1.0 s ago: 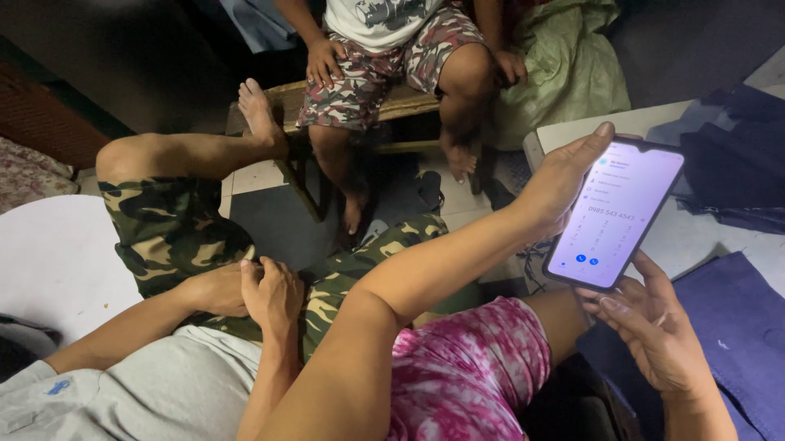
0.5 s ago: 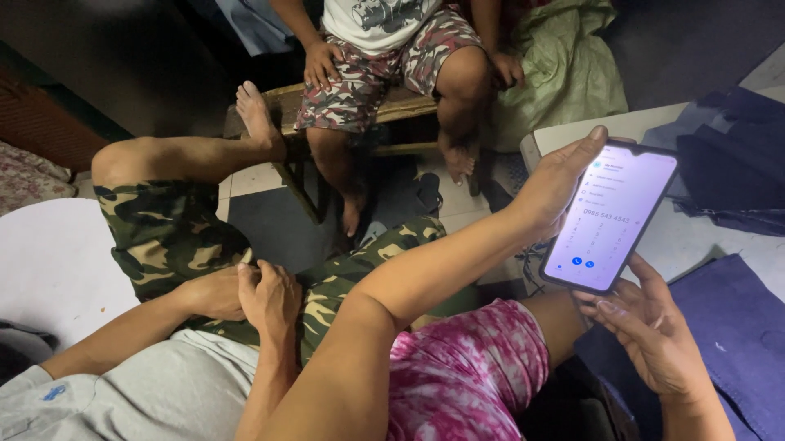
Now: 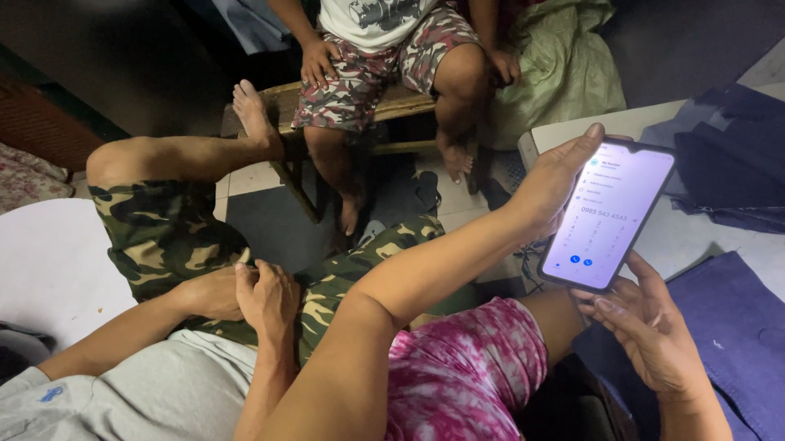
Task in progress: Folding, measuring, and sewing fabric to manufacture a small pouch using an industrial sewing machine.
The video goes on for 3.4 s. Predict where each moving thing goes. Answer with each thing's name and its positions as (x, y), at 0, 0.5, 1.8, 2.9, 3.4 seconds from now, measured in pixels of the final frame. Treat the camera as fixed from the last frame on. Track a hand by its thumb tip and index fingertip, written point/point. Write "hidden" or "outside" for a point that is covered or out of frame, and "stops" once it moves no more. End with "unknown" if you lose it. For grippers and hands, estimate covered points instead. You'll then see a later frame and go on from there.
black smartphone: (607, 214) (607, 214) (601, 215) (569, 211) (552, 207)
left hand: (601, 131)/(621, 154) (601, 131)/(621, 151) (592, 134)/(613, 160) (552, 132)/(577, 154) (533, 133)/(556, 153)

